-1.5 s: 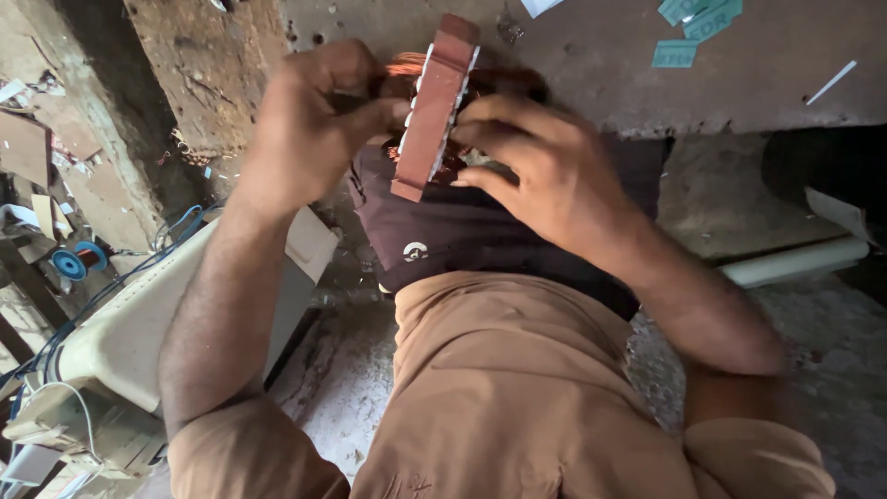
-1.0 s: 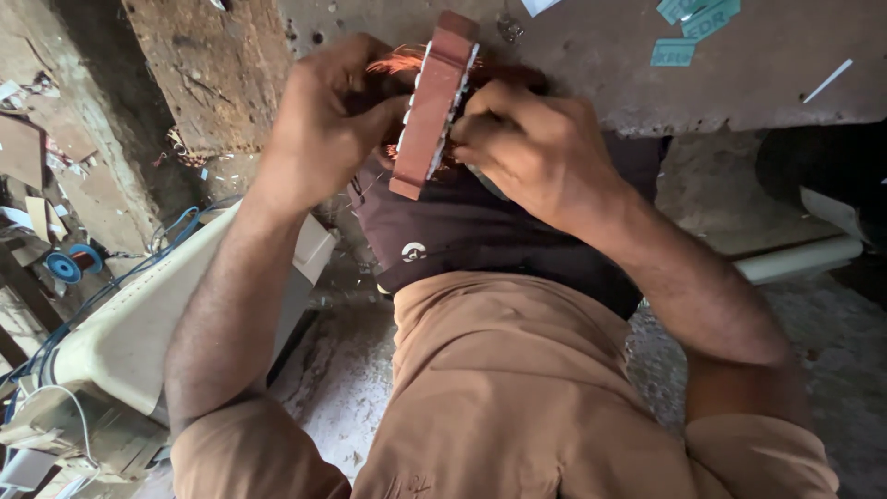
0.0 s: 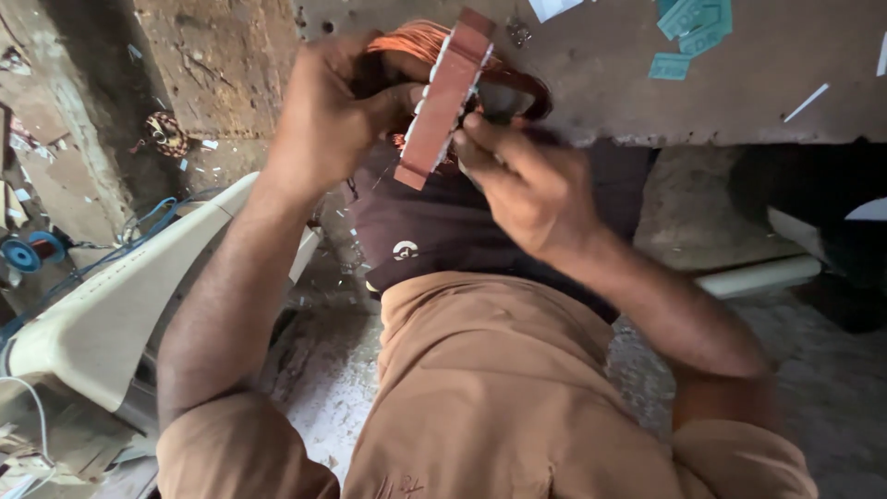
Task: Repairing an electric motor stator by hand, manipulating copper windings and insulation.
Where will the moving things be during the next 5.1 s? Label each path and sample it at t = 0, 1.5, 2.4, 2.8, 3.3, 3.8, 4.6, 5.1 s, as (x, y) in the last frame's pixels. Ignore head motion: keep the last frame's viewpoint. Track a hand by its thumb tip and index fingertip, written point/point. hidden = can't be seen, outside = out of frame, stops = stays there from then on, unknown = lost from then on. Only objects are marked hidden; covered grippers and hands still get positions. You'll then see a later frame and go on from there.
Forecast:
reddish-brown motor stator core: (445, 100) (460, 104) (469, 102) (467, 98) (467, 97) (465, 102) (470, 100) (457, 100)
copper wire coil: (419, 44) (507, 77) (507, 102) (512, 113) (500, 131) (511, 138) (498, 133) (493, 134)
left hand: (429, 93)/(427, 72) (425, 89)/(416, 48) (430, 82)/(439, 66) (411, 91)/(450, 73) (417, 104)/(449, 82) (427, 95)/(449, 82) (437, 95)/(438, 71) (429, 88)/(423, 77)
right hand: (471, 159)/(465, 148) (530, 123)/(558, 67) (528, 124)/(535, 98) (525, 126)/(536, 98) (535, 108)/(535, 87) (538, 133)/(544, 113) (520, 107)/(509, 88) (516, 99)/(507, 83)

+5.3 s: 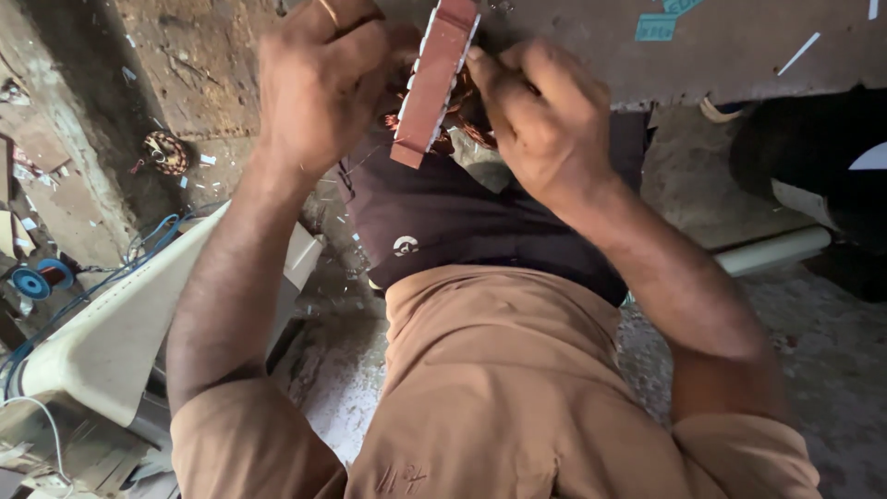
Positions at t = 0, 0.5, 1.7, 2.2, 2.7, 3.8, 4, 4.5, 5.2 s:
reddish-brown motor stator core: (434, 80) (430, 82) (428, 82) (426, 84) (422, 85) (389, 102) (393, 103) (423, 109) (425, 92)
copper wire coil: (471, 111) (468, 110) (497, 118) (463, 89) (507, 119) (486, 85) (477, 44) (452, 119) (463, 89)
left hand: (387, 65)/(397, 51) (391, 51)/(389, 46) (404, 62)/(398, 45) (398, 71)/(407, 52) (423, 58)/(442, 20) (425, 61)/outside (426, 67)/outside (426, 84)/(469, 38) (405, 90)/(387, 43)
right hand: (477, 71)/(480, 61) (483, 77)/(475, 60) (530, 107)/(534, 94) (457, 154)/(452, 134) (537, 160)/(521, 146) (556, 168)/(533, 119) (538, 110)/(512, 31) (465, 180)/(452, 170) (458, 142)/(452, 126)

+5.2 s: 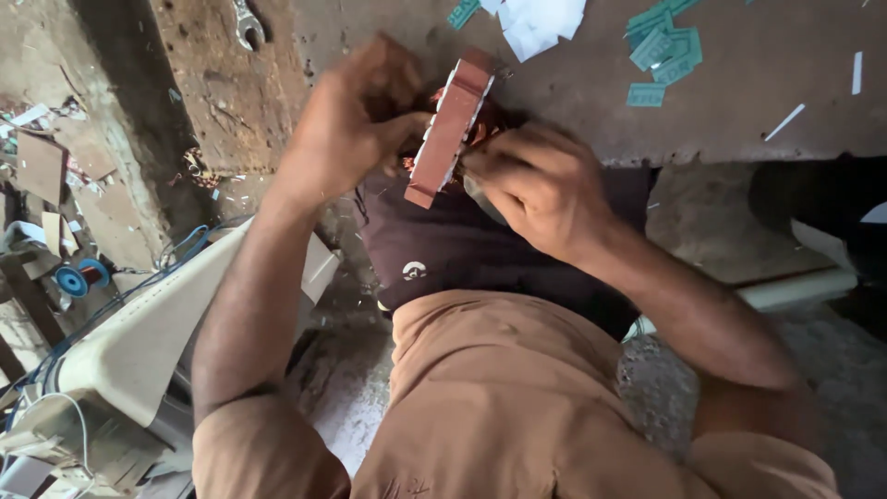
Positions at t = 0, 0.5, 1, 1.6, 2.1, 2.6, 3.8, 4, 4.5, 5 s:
reddish-brown motor stator core: (449, 129) (452, 129) (455, 128) (453, 135) (447, 132) (449, 132) (445, 141) (428, 143) (439, 142) (437, 140)
copper wire coil: (484, 128) (491, 116) (491, 120) (487, 125) (481, 124) (484, 122) (425, 121) (463, 121) (419, 124) (416, 118)
left hand: (430, 127)/(416, 85) (432, 130)/(441, 121) (420, 143)/(445, 128) (416, 146)/(431, 136) (411, 146)/(437, 127) (415, 141)/(434, 127) (413, 144)/(422, 126) (405, 142)/(413, 129) (415, 146)/(420, 133) (414, 147)/(417, 132)
right hand: (478, 175)/(472, 161) (473, 165)/(466, 149) (477, 163)/(480, 158) (470, 172)/(473, 155) (468, 170)/(471, 156) (468, 165)/(472, 151) (463, 175)/(466, 155) (458, 176)/(466, 156) stops

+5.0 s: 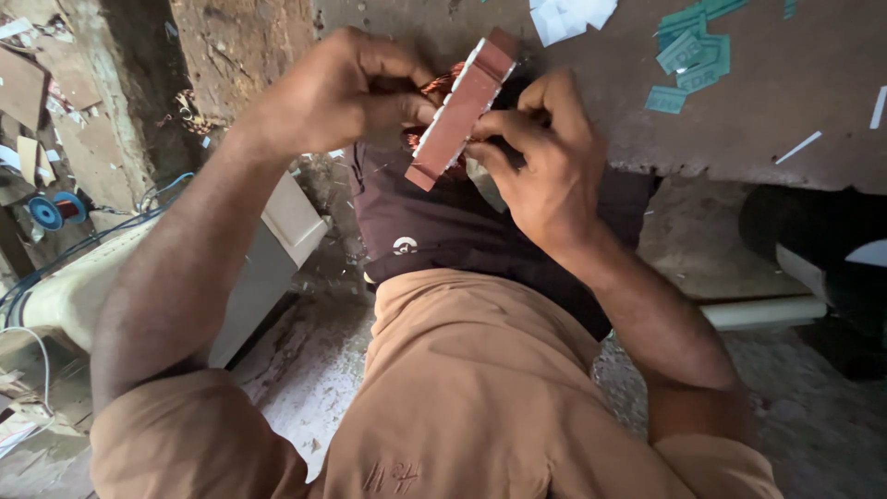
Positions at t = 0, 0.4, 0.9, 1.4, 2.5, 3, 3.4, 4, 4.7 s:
reddish-brown motor stator core: (462, 111) (466, 113) (465, 114) (464, 103) (489, 98) (489, 98) (489, 98) (481, 110) (481, 109)
copper wire coil: (445, 83) (453, 80) (449, 86) (456, 77) (510, 113) (510, 113) (510, 113) (499, 121) (466, 82)
small folded white insulation paper: hidden hidden hidden hidden (528, 195) (521, 241) (522, 246) (482, 146) (485, 136)
left hand: (432, 118)/(437, 103) (436, 108)/(428, 91) (430, 104)/(470, 63) (432, 95)/(469, 53) (442, 224)/(422, 211) (510, 245)/(517, 227) (471, 225)/(479, 225) (442, 71)/(435, 41) (460, 109)/(482, 65)
right hand: (469, 151)/(488, 129) (470, 153)/(485, 144) (483, 153)/(475, 147) (490, 154)/(475, 143) (550, 196)/(558, 185) (526, 246)/(537, 228) (532, 245)/(547, 237) (494, 155)/(499, 140) (488, 144)/(492, 135)

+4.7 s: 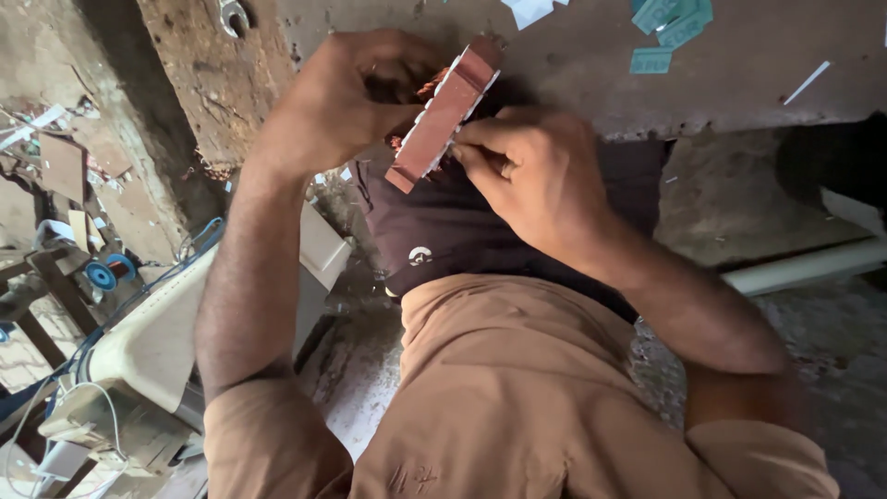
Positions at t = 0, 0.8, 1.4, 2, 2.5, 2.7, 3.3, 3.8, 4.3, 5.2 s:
reddish-brown motor stator core: (445, 114) (439, 114) (442, 117) (443, 117) (436, 110) (434, 108) (434, 114) (436, 105) (426, 108) (429, 103)
copper wire coil: (431, 87) (425, 86) (426, 86) (477, 108) (472, 100) (471, 102) (467, 110) (419, 85) (460, 93) (458, 84)
left hand: (428, 117)/(441, 68) (416, 111)/(436, 69) (414, 101)/(436, 62) (417, 116)/(438, 72) (417, 110)/(430, 65) (411, 115)/(433, 78) (411, 112)/(431, 82) (418, 110)/(433, 70) (400, 82)/outside (412, 90)/outside
right hand: (458, 147)/(462, 138) (461, 152)/(459, 136) (465, 157)/(463, 137) (463, 159)/(471, 146) (459, 153)/(466, 142) (467, 149)/(464, 147) (457, 150)/(450, 143) (453, 145)/(461, 129) (450, 105)/(477, 62) (472, 93)/(479, 72)

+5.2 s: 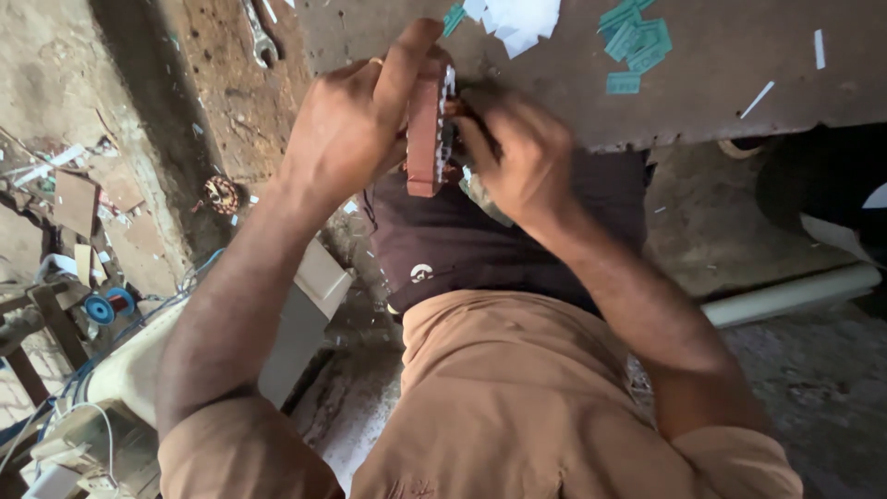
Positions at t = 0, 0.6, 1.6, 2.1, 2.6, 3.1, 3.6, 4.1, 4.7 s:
copper wire coil: (455, 108) (461, 133) (458, 120) (458, 119) (465, 125) (461, 120) hidden hidden (446, 121)
left hand: (413, 113)/(425, 21) (414, 100)/(435, 23) (413, 103)/(421, 47) (403, 93)/(414, 37) (426, 142)/(431, 23) (414, 126)/(396, 52) (414, 96)/(434, 109) (420, 93)/(430, 120) (414, 103)/(426, 119)
right hand: (466, 115)/(473, 97) (482, 167)/(467, 149) (469, 104)/(468, 86) (493, 117)/(476, 102) (461, 154)/(462, 37) (468, 144)/(504, 63) (456, 127)/(464, 105) (456, 142)/(445, 125) (464, 180)/(451, 158)

